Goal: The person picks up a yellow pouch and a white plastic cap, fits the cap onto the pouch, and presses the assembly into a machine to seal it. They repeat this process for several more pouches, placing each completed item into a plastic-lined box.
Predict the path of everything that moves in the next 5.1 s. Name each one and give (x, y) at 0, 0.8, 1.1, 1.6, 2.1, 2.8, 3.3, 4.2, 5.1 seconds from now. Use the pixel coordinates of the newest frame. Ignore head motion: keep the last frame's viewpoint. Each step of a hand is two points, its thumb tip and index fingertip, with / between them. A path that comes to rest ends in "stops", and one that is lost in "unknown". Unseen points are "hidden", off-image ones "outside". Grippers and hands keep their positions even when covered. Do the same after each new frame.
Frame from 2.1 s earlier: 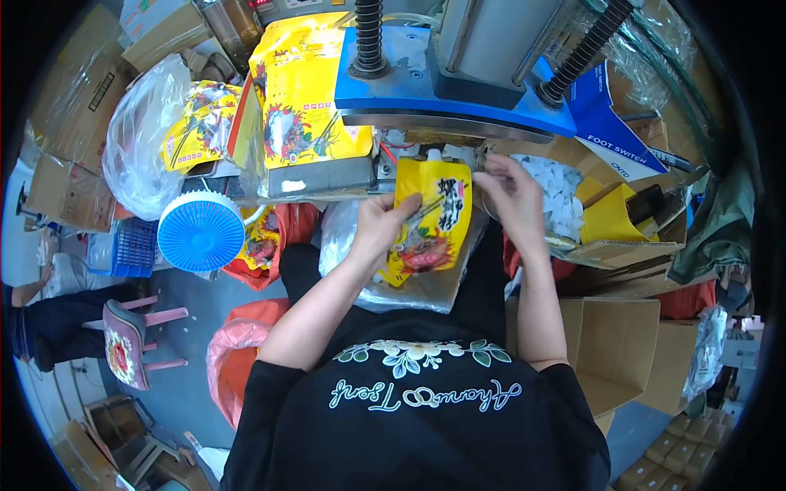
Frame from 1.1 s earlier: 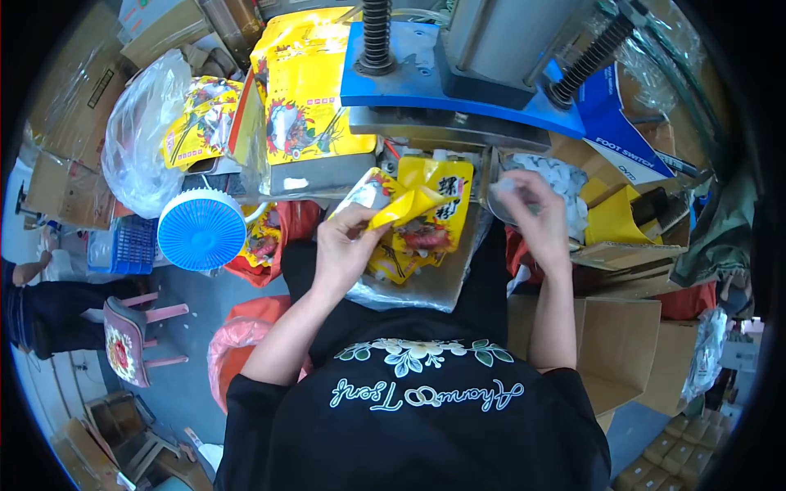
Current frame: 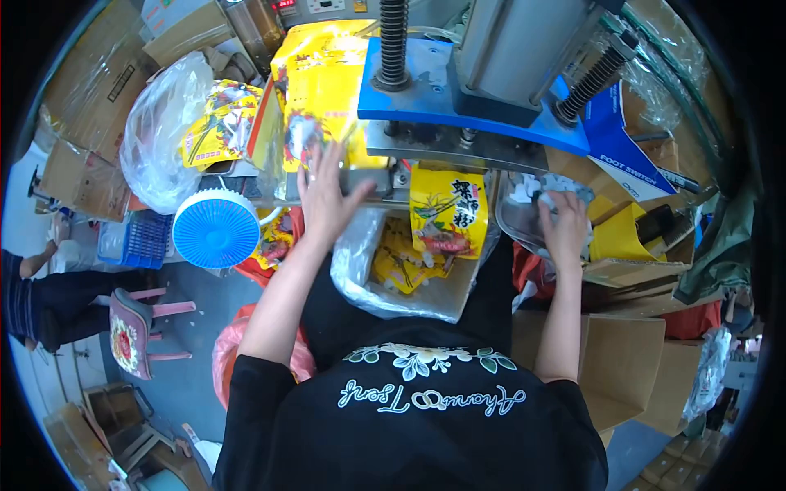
yellow printed pouch: (329, 128) (425, 259) (443, 227) (401, 222) (401, 222) hidden hidden hidden hidden
yellow printed pouch: hidden (329, 121) (329, 121) (329, 121) (399, 231) (448, 224) (445, 207) hidden hidden
yellow printed pouch: hidden hidden hidden hidden (331, 115) (331, 115) (328, 126) (440, 233) (444, 216)
yellow printed pouch: hidden hidden hidden hidden hidden hidden hidden (333, 118) (341, 163)
white plastic spout cap: (547, 201) (459, 224) (449, 164) hidden hidden hidden hidden hidden hidden
white plastic spout cap: hidden hidden hidden (521, 194) (478, 215) (453, 162) hidden hidden hidden
white plastic spout cap: hidden hidden hidden hidden hidden hidden (543, 196) (451, 177) hidden
left hand: (368, 186)/(340, 146) (420, 255)/(422, 255) (432, 208)/(434, 212) (367, 175)/(345, 152) (397, 247)/(403, 231) (432, 202)/(438, 207) (362, 187)/(340, 150) (424, 224)/(426, 228) (337, 200)/(336, 185)
right hand: (545, 207)/(549, 194) (456, 231)/(461, 214) (527, 201)/(534, 185) (521, 195)/(520, 179) (485, 219)/(487, 205) (557, 218)/(568, 209) (542, 203)/(545, 194) (498, 205)/(504, 183) (539, 219)/(543, 204)

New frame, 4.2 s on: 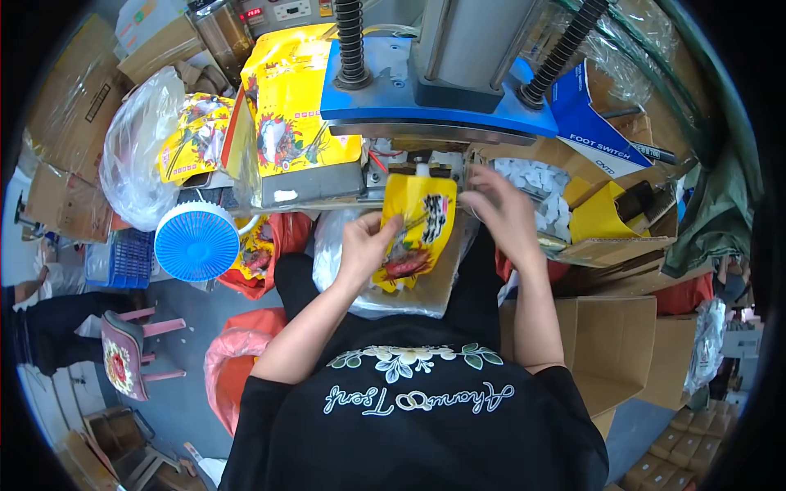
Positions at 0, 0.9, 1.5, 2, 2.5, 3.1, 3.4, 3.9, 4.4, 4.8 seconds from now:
yellow printed pouch: (416, 228) (420, 211) hidden hidden hidden hidden hidden hidden hidden hidden
yellow printed pouch: (302, 123) (314, 166) (395, 234) (421, 219) (421, 201) hidden hidden hidden hidden hidden
yellow printed pouch: hidden hidden (300, 122) (300, 122) (298, 131) (404, 249) (417, 222) (432, 200) (432, 200) hidden
yellow printed pouch: hidden hidden hidden hidden hidden (301, 121) (301, 121) (301, 121) (391, 214) (417, 239)
white plastic spout cap: hidden (518, 201) (455, 223) (424, 162) hidden hidden hidden hidden hidden hidden
white plastic spout cap: hidden hidden hidden hidden (510, 186) (427, 230) (420, 166) hidden hidden hidden
white plastic spout cap: hidden hidden hidden hidden hidden hidden hidden (497, 179) (462, 202) (430, 195)
left hand: (399, 220)/(402, 224) (311, 204)/(310, 188) (390, 252)/(392, 245) (405, 209)/(408, 210) (342, 185)/(315, 148) (388, 261)/(388, 253) (403, 211)/(406, 217) (343, 164)/(325, 133) (371, 240)/(372, 231) (403, 232)/(402, 237)
right hand: (471, 194)/(476, 172) (515, 206)/(518, 191) (456, 230)/(451, 214) (491, 180)/(497, 165) (503, 189)/(503, 178) (425, 241)/(423, 229) (481, 182)/(484, 168) (495, 187)/(498, 173) (467, 208)/(472, 191) (445, 211)/(447, 181)

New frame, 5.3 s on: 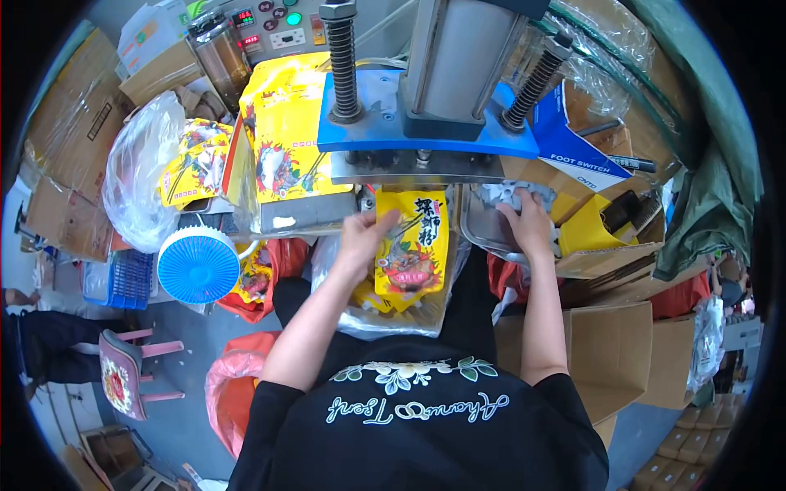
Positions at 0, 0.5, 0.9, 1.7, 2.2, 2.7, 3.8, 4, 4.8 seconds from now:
yellow printed pouch: (295, 153) (298, 187) (377, 247) (407, 252) (406, 226) (406, 226) hidden hidden hidden
yellow printed pouch: hidden hidden (294, 149) (294, 149) (294, 149) (362, 227) (408, 226) (408, 226) hidden
yellow printed pouch: hidden hidden hidden hidden hidden (295, 149) (295, 149) (306, 195) (411, 256)
white plastic spout cap: hidden (519, 210) (517, 224) (411, 190) (411, 191) (411, 192) hidden hidden hidden
white plastic spout cap: hidden hidden hidden hidden (495, 190) (454, 222) hidden hidden hidden
white plastic spout cap: hidden hidden hidden hidden hidden hidden (495, 198) (502, 202) (422, 206)
left hand: (394, 213)/(398, 219) (301, 227)/(298, 212) (371, 261)/(371, 255) (403, 231)/(406, 234) (340, 183)/(319, 156) (361, 249)/(362, 242) (334, 189)/(303, 159) (313, 226)/(306, 210) (398, 249)/(398, 255)
right hand: (504, 206)/(518, 195) (517, 219)/(525, 207) (517, 228)/(519, 216) (480, 202)/(482, 182) (493, 192)/(494, 189) (454, 223)/(455, 221) (492, 204)/(497, 189) (494, 207)/(497, 196) (442, 229)/(445, 200)

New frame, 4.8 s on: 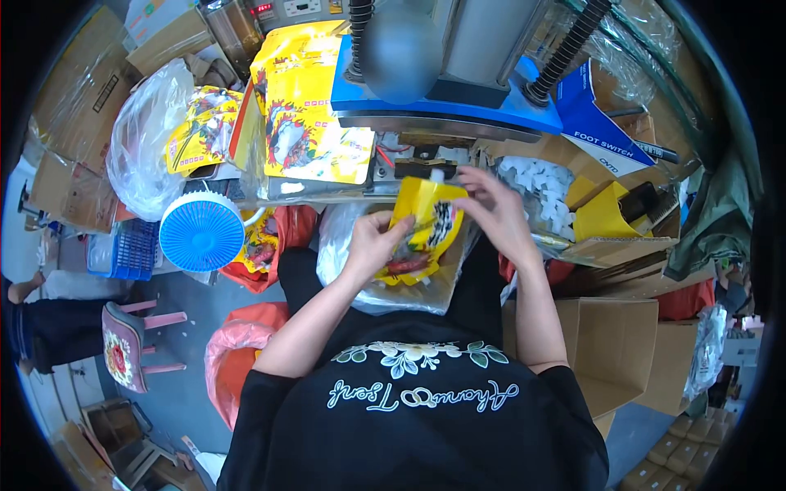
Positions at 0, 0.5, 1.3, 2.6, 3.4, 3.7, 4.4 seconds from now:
yellow printed pouch: (424, 227) (421, 209) hidden hidden hidden hidden hidden
yellow printed pouch: (314, 133) (314, 133) (423, 250) (422, 206) hidden hidden hidden
yellow printed pouch: hidden hidden (310, 111) (369, 184) (411, 235) (415, 241) (425, 199)
white plastic spout cap: hidden (517, 214) (439, 228) (427, 158) hidden hidden hidden
left hand: (410, 220)/(410, 227) (392, 178)/(387, 174) (404, 257)/(403, 253) (355, 206)/(354, 202) (397, 246)/(397, 241) (397, 239)/(398, 236) (370, 156)/(362, 141)
right hand: (457, 201)/(462, 172) (516, 220)/(513, 207) (437, 236)/(435, 221) (540, 191)/(546, 180) (448, 218)/(443, 203) (437, 215)/(432, 195) (516, 209)/(518, 193)

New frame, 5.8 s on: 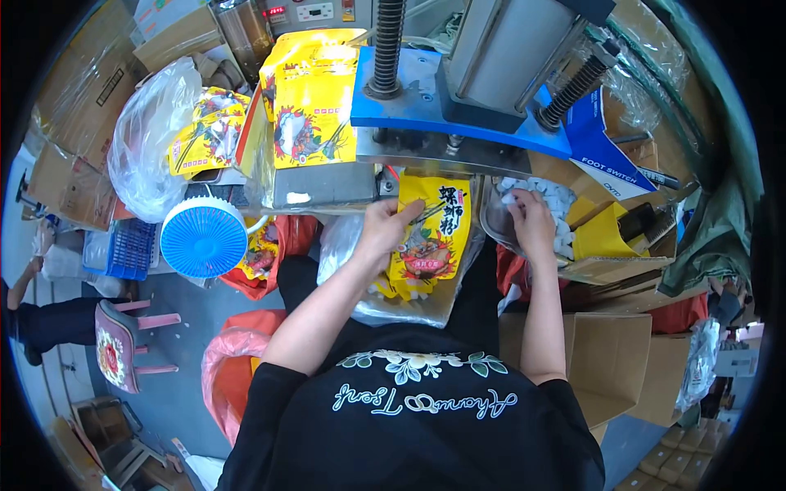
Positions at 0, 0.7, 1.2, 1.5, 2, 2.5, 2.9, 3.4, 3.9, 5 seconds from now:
yellow printed pouch: (316, 120) (368, 211) (431, 230) (429, 225) (431, 220) hidden hidden hidden hidden hidden
yellow printed pouch: hidden (317, 119) (317, 119) (317, 119) (322, 168) (416, 252) (434, 230) (431, 216) (431, 216) hidden
yellow printed pouch: hidden hidden hidden hidden hidden (318, 119) (318, 119) (320, 135) (395, 224) (433, 227)
white plastic spout cap: (508, 199) (472, 207) (438, 174) hidden hidden hidden hidden hidden hidden hidden
white plastic spout cap: hidden hidden hidden hidden (522, 199) (438, 238) (437, 167) hidden hidden hidden
white plastic spout cap: hidden hidden hidden hidden hidden hidden hidden (529, 203) (461, 218) hidden
left hand: (421, 203)/(425, 207) (372, 233)/(374, 224) (418, 216)/(422, 221) (418, 201)/(420, 203) (324, 199)/(320, 194) (399, 265)/(398, 260) (420, 211)/(424, 213) (357, 190)/(331, 151) (389, 249)/(388, 246) (425, 204)/(429, 209)
right hand: (512, 208)/(513, 196) (473, 215)/(477, 201) (506, 194)/(508, 184) (519, 201)/(524, 185) (519, 200)/(525, 196) (441, 247)/(438, 229) (527, 204)/(534, 191) (525, 203)/(527, 195) (460, 226)/(458, 215) (532, 193)/(545, 179)

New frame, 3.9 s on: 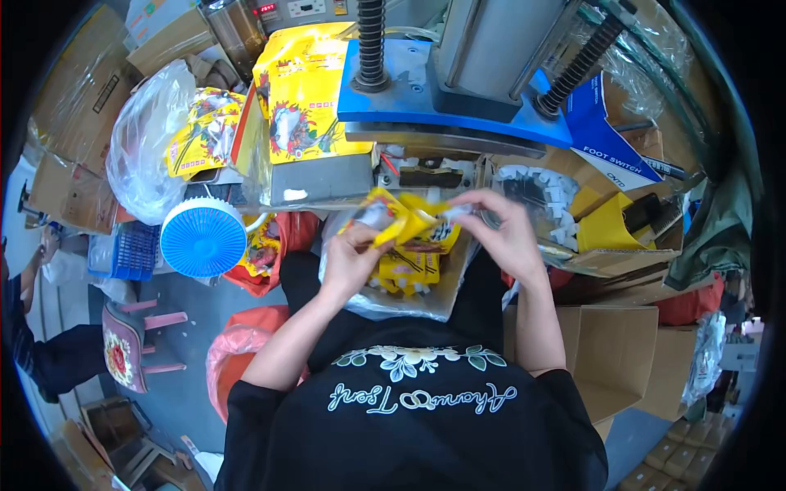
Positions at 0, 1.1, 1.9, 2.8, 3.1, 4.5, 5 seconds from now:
yellow printed pouch: (393, 218) (432, 220) (432, 220) hidden hidden hidden hidden
yellow printed pouch: (312, 115) (312, 115) (321, 137) (424, 239) (434, 222) hidden hidden
yellow printed pouch: hidden hidden hidden (318, 131) (318, 131) (434, 219) (428, 213)
yellow printed pouch: hidden hidden hidden hidden hidden (314, 133) (320, 168)
white plastic spout cap: hidden hidden (538, 197) (439, 185) hidden hidden hidden
left hand: (388, 243)/(387, 241) (423, 197)/(428, 202) (346, 168)/(324, 136) (414, 236)/(412, 239) (422, 201)/(427, 203) (417, 193)/(425, 199) (331, 207)/(326, 192)
right hand: (458, 219)/(456, 208) (535, 183)/(548, 169) (534, 204)/(537, 191) (460, 207)/(464, 179) (503, 183)/(507, 171) (516, 192)/(521, 179) (514, 194)/(513, 181)

